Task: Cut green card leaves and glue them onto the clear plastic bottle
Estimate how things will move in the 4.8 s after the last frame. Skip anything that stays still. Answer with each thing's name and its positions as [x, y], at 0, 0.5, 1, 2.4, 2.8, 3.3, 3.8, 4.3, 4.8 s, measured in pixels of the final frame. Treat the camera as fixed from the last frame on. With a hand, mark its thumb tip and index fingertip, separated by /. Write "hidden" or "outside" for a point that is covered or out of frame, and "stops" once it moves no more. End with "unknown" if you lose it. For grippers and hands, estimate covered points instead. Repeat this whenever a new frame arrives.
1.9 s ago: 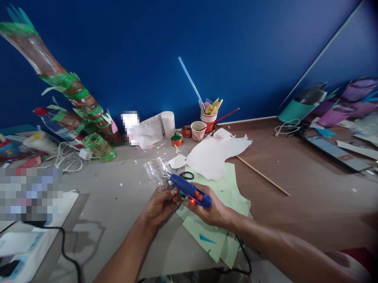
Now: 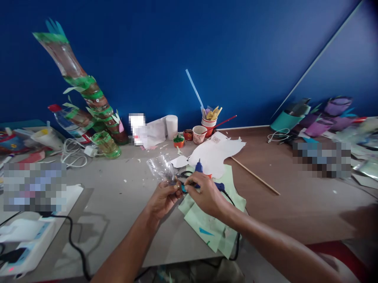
clear plastic bottle top: [162, 170] [162, 171] [167, 170] [169, 172] [168, 170] [169, 170] [168, 168] [170, 168] [185, 168]
left hand: [180, 187]/[178, 181] [181, 188]/[180, 184] [181, 189]/[183, 187] [183, 191]/[183, 189] [181, 190]/[182, 189] [182, 191]/[182, 193] [180, 190]/[180, 190] [178, 189]/[178, 196] [180, 181]/[184, 174]
right hand: [189, 186]/[187, 188] [186, 185]/[184, 189] [185, 171]/[182, 176] [182, 167]/[184, 171] [189, 173]/[179, 172] [184, 185]/[172, 172] [190, 182]/[187, 183] [178, 186]/[175, 176] [184, 180]/[184, 170]

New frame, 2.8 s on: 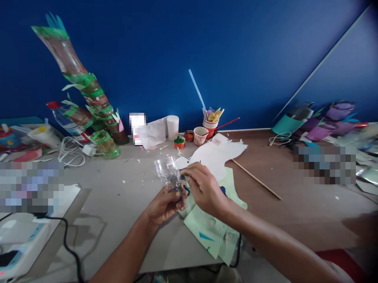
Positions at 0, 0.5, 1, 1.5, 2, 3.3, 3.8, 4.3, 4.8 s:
clear plastic bottle top: [169, 172] [169, 172] [168, 170] [171, 170] [186, 170] [177, 176] [177, 176] [182, 170] [182, 170]
left hand: [182, 193]/[183, 192] [182, 194]/[182, 196] [181, 193]/[181, 193] [179, 192]/[178, 199] [180, 183]/[184, 177] [178, 184]/[181, 178] [179, 184]/[182, 178] [182, 185]/[185, 179] [186, 187]/[187, 179]
right hand: [190, 176]/[180, 175] [185, 188]/[172, 175] [191, 185]/[188, 186] [179, 189]/[175, 179] [185, 183]/[185, 172] [178, 196]/[178, 175] [178, 195]/[179, 176] [182, 185]/[182, 178] [182, 182]/[182, 183]

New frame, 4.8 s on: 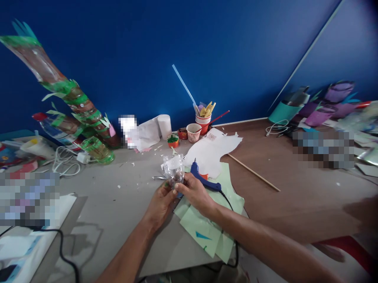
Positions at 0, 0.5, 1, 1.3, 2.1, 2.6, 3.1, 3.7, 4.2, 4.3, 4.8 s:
clear plastic bottle top: [174, 171] [170, 167] [171, 168] [172, 168] [172, 169] [167, 166] [162, 164] [152, 162] [148, 162] [148, 161] [138, 162]
left hand: [178, 188]/[179, 180] [171, 183]/[173, 178] [173, 185]/[173, 179] [175, 185]/[173, 179] [174, 185]/[173, 179] [170, 183]/[171, 180] [165, 180]/[167, 179] [156, 177]/[156, 176] [153, 176]/[153, 176] [152, 176]/[152, 176] [145, 174]/[146, 174]
right hand: [174, 184]/[175, 184] [183, 184]/[178, 169] [183, 184]/[177, 167] [183, 184]/[175, 166] [184, 182]/[182, 161] [184, 178]/[188, 188] [181, 181]/[184, 188] [205, 159]/[203, 169] [196, 162]/[194, 167] [195, 162]/[193, 164] [185, 167]/[181, 170]

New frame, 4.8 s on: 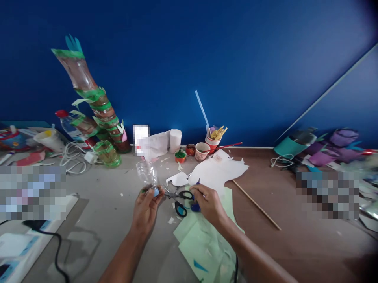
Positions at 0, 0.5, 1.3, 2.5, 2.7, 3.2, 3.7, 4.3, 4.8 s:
clear plastic bottle top: [148, 175] [158, 175] [163, 179] [170, 181] stops
clear and black pen: [178, 179] [173, 180] [204, 159] [193, 206] stops
left hand: [153, 188]/[153, 188] [160, 193]/[160, 192] [164, 194]/[163, 193] [170, 197]/[170, 194] [172, 199]/[171, 193] stops
right hand: [194, 189]/[188, 191] [181, 188]/[179, 188] [208, 158]/[211, 159] [184, 198]/[178, 192] stops

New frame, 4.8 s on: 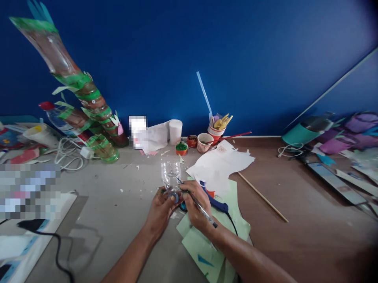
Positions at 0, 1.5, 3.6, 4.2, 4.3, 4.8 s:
clear and black pen: [198, 204] [196, 215] stops

